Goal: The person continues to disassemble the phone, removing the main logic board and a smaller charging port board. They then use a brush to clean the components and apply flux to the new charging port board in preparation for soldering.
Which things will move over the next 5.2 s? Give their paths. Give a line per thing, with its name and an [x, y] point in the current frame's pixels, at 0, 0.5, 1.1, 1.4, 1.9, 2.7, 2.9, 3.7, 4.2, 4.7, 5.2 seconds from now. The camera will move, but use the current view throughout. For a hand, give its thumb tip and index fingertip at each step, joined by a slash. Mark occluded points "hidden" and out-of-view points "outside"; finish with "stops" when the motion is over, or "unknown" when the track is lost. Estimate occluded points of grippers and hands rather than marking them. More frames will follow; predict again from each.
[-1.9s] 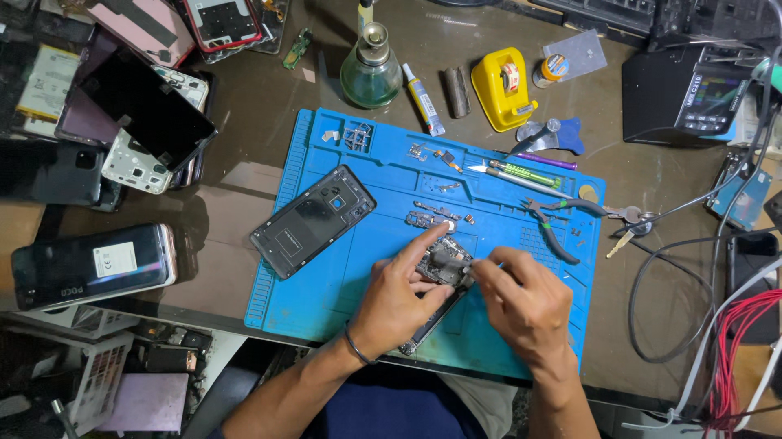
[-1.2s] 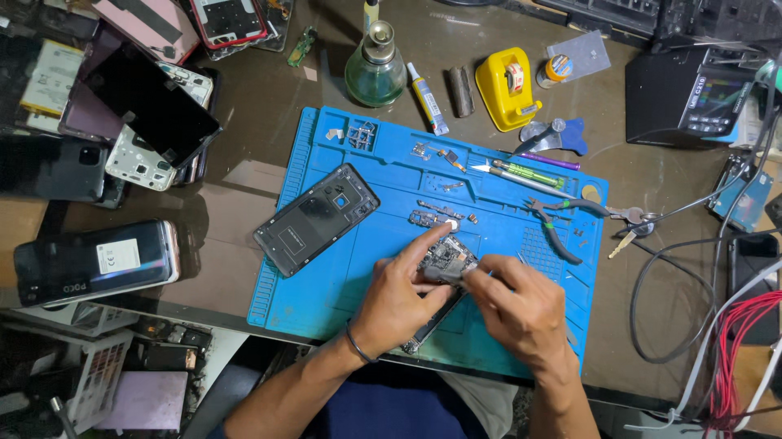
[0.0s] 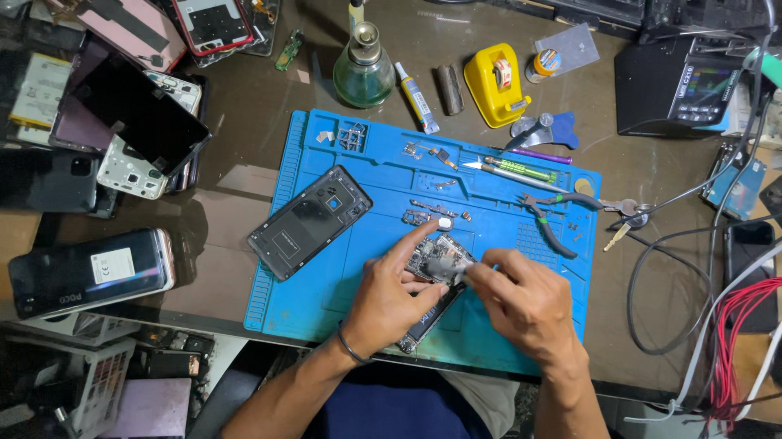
small cleaning brush with brown handle: [464, 270] [457, 272] [460, 279] [466, 277] [455, 279] [454, 283] [472, 258] [485, 275] [483, 276] [478, 276] [458, 282]
right hand: [477, 270]/[468, 272] [472, 270]/[462, 273] [464, 281]/[465, 277] [477, 279]/[476, 277] [470, 278]/[465, 279] [468, 283]/[463, 282] [481, 261]/[481, 260] [501, 277]/[491, 279] [499, 277]/[492, 280] [488, 279]/[488, 278] [472, 283]/[462, 282]

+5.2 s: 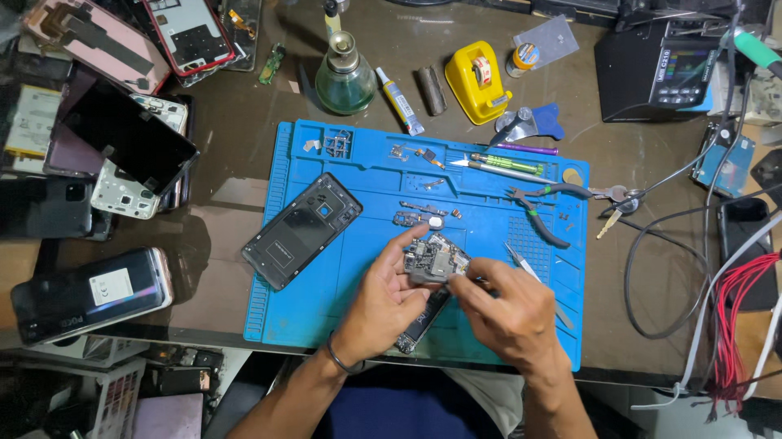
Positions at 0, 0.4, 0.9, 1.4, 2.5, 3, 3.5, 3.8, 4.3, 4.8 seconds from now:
phone logic board: [431, 260] [420, 250] [431, 256] [408, 248] [367, 244] [376, 238] [392, 201] [439, 171] [397, 151] [412, 166]
small cleaning brush with brown handle: [450, 280] [474, 287] [455, 337] [434, 293] [530, 252] [528, 265] stops
silver craft knife: [501, 172] [501, 172] [501, 172] [501, 172] [501, 172] [501, 172] [501, 172] [501, 172] [482, 164] [485, 174]
left hand: [426, 292]/[428, 228] [433, 264]/[419, 217] [432, 282]/[431, 224] [380, 252]/[431, 232] [364, 247]/[380, 241] [378, 238]/[392, 237] [397, 211]/[402, 191] [441, 176]/[441, 158] [408, 163]/[404, 133] [423, 182]/[420, 143]
right hand: [463, 281]/[453, 280] [455, 285]/[462, 271] [433, 297]/[446, 286] [440, 300]/[438, 276] [516, 279]/[515, 272] unknown

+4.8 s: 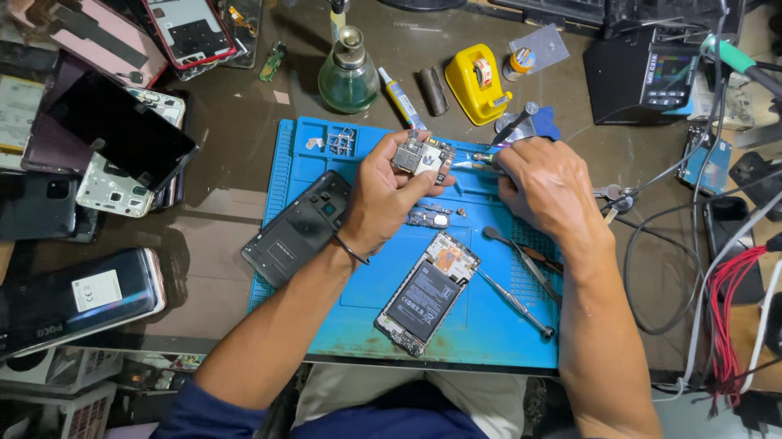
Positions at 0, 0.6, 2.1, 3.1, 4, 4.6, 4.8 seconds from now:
silver craft knife: [491, 168] [499, 170] [454, 174] [452, 175] [450, 175] stops
right hand: [509, 174]/[510, 166] [511, 171]/[498, 157] [458, 184]/[461, 173] [459, 183]/[461, 171] [455, 185]/[457, 170] [453, 187]/[456, 172] [450, 190]/[454, 173]

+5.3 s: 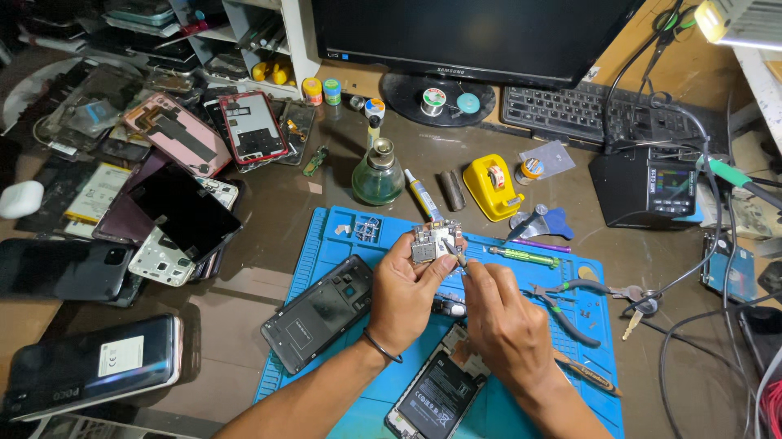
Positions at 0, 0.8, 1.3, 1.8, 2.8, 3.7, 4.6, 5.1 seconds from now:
phone logic board: [437, 241] [434, 241] [453, 252] [454, 258] [457, 261] stops
silver craft knife: [463, 261] [462, 263] [496, 256] [497, 267] [490, 267] stops
left hand: [452, 257]/[449, 234] [450, 256]/[447, 232] [472, 276]/[451, 218] [470, 280]/[452, 216] [473, 284]/[457, 220] stops
right hand: [465, 281]/[470, 263] [462, 282]/[468, 266] [513, 258]/[501, 255] [525, 265]/[504, 262] [512, 266]/[497, 264] stops

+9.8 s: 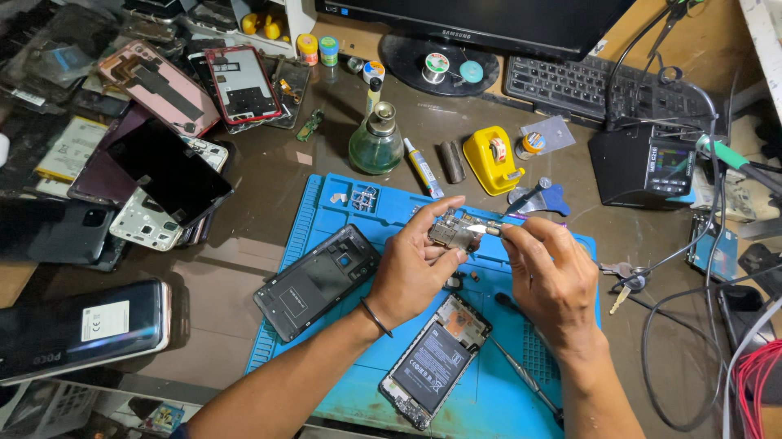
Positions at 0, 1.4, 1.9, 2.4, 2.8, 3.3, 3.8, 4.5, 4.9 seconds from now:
phone logic board: [456, 233] [473, 238] [542, 315] outside [444, 238] [421, 274] [419, 314] [425, 313] [431, 313]
silver craft knife: [496, 232] outside outside outside [556, 347] [521, 357] [513, 346] [491, 333] [510, 342]
left hand: [466, 249]/[467, 186] [481, 266]/[472, 203] [536, 316]/[541, 282] outside/[729, 438] [440, 240]/[446, 220] [421, 267]/[431, 251] [425, 304]/[432, 297] [462, 317]/[445, 310] [419, 362]/[413, 360]
right hand: [510, 236]/[504, 226] outside outside outside [579, 366]/[563, 335] [519, 363]/[520, 355] [510, 351]/[509, 336] [493, 344]/[495, 328] [511, 352]/[516, 337]

